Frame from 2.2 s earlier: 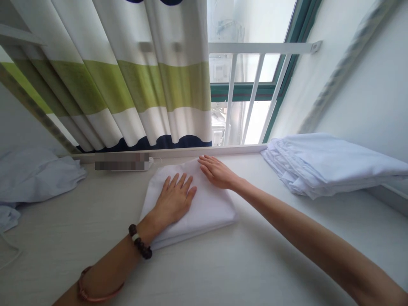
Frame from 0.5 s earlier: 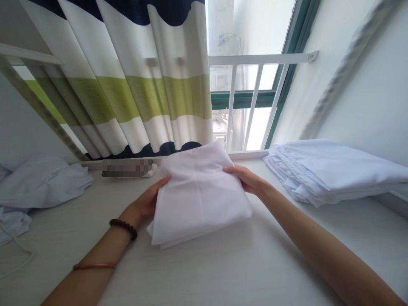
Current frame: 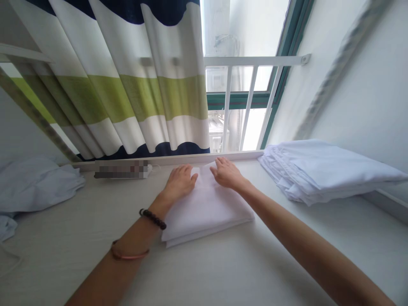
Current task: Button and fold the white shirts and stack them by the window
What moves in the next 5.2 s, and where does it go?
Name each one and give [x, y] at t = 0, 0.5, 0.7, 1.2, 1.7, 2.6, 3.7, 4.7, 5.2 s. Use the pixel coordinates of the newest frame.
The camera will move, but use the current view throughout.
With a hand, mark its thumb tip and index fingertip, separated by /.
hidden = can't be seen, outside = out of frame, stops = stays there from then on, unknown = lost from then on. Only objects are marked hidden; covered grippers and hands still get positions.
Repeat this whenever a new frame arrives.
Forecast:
folded white shirt: [204, 202] [207, 204] [207, 204] [204, 204] [199, 206] [334, 146] [322, 155] [326, 160] [326, 160]
loose white shirt: [35, 187] [35, 187] [35, 187] [35, 187] [35, 187] [35, 187] [35, 187] [35, 187] outside
left hand: [193, 176]/[189, 169] [205, 192]/[196, 180] [209, 207]/[201, 190] [181, 195]/[170, 187] [184, 187]/[187, 189] [298, 149]/[266, 139] [313, 164]/[291, 147] [173, 184]/[177, 172] [40, 216]/[28, 205]
right hand: [213, 170]/[217, 161] [214, 179]/[221, 167] [214, 189]/[221, 176] [228, 185]/[237, 175] [227, 184]/[226, 175] unknown

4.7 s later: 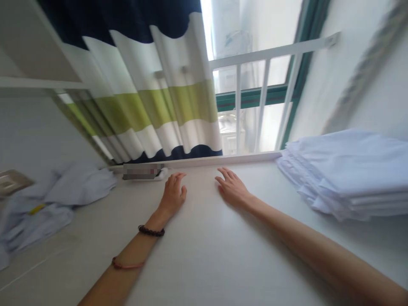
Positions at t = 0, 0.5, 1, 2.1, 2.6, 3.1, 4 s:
loose white shirt: [61, 200] [42, 209] [62, 230] [168, 202] [218, 203] [207, 200] [193, 202]
left hand: [184, 187]/[188, 175] [87, 208]/[80, 199] [163, 218]/[160, 221] [212, 184]/[213, 186] [205, 193]/[204, 192] [186, 180]/[180, 173] [166, 184]/[164, 187]
right hand: [221, 185]/[218, 180] [201, 193]/[197, 193] [195, 193]/[194, 195] [238, 165]/[238, 168] [245, 149]/[247, 145] [223, 184]/[229, 172] [252, 148]/[250, 152]

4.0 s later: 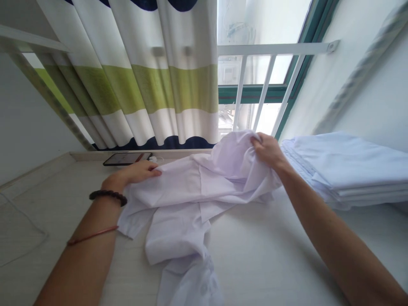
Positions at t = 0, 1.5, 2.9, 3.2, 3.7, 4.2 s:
loose white shirt: [198, 189] [203, 188] [218, 194] [220, 186] [224, 169] [218, 173]
left hand: [160, 173]/[157, 177] [183, 175]/[183, 169] [213, 174]/[204, 163] [206, 152]/[198, 166] [184, 128]/[188, 138] [170, 144]/[165, 137]
right hand: [254, 139]/[251, 144] [218, 173]/[216, 167] [230, 140]/[229, 146] [219, 155]/[220, 152] [255, 148]/[261, 153] [258, 152]/[265, 156]

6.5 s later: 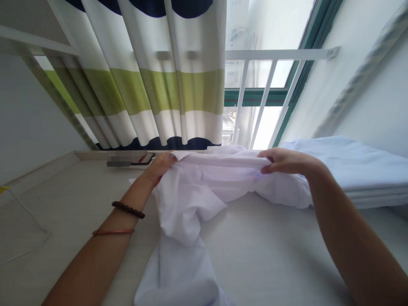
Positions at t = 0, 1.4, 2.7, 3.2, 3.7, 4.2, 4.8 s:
loose white shirt: [201, 189] [197, 182] [211, 170] [205, 179] [209, 167] [210, 185] [211, 177]
left hand: [187, 155]/[187, 157] [152, 137]/[156, 142] [187, 126]/[176, 123] [210, 197]/[206, 177] [176, 141]/[174, 144] [201, 184]/[198, 186] [203, 166]/[202, 169]

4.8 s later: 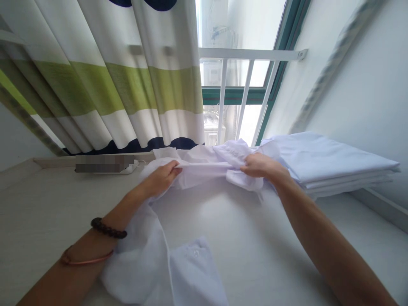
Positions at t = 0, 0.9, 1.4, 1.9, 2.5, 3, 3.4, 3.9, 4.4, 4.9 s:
loose white shirt: [191, 178] [189, 176] [198, 180] [183, 181] [200, 205] [197, 212] [200, 219] [212, 228] [206, 226] [206, 220]
left hand: [181, 168]/[181, 172] [178, 176]/[178, 170] [170, 173]/[173, 169] [141, 157]/[141, 161] [183, 195]/[180, 189] [153, 218]/[150, 209] [200, 192]/[197, 179] [188, 181]/[185, 172] [168, 172]/[162, 173] [195, 164]/[191, 170]
right hand: [242, 169]/[245, 171] [238, 153]/[237, 159] [234, 156]/[237, 150] [237, 180]/[225, 163] [246, 165]/[244, 152] [271, 199]/[257, 190] [231, 191]/[224, 181] [223, 173]/[232, 178] [222, 172]/[230, 176] [212, 168]/[216, 171]

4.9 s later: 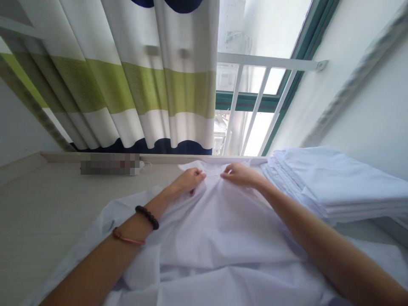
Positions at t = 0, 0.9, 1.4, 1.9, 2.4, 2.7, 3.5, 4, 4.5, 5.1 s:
loose white shirt: [214, 236] [219, 223] [211, 234] [208, 246] [209, 246] [207, 247] [209, 246] [211, 247] [211, 249] [212, 251]
left hand: [205, 172]/[200, 178] [200, 169]/[198, 174] [205, 182]/[203, 177] [200, 190]/[201, 181] [188, 171]/[196, 180] [198, 179]/[197, 178] [196, 178]/[189, 173] [205, 186]/[200, 181] [202, 184]/[205, 184] [209, 188]/[203, 192]
right hand: [222, 178]/[226, 181] [217, 205]/[228, 210] [219, 176]/[227, 182] [214, 184]/[223, 184] [214, 193]/[216, 186] [227, 197]/[224, 194] [235, 178]/[236, 177] [220, 188]/[222, 185] [218, 189]/[223, 188] [214, 192]/[217, 194]

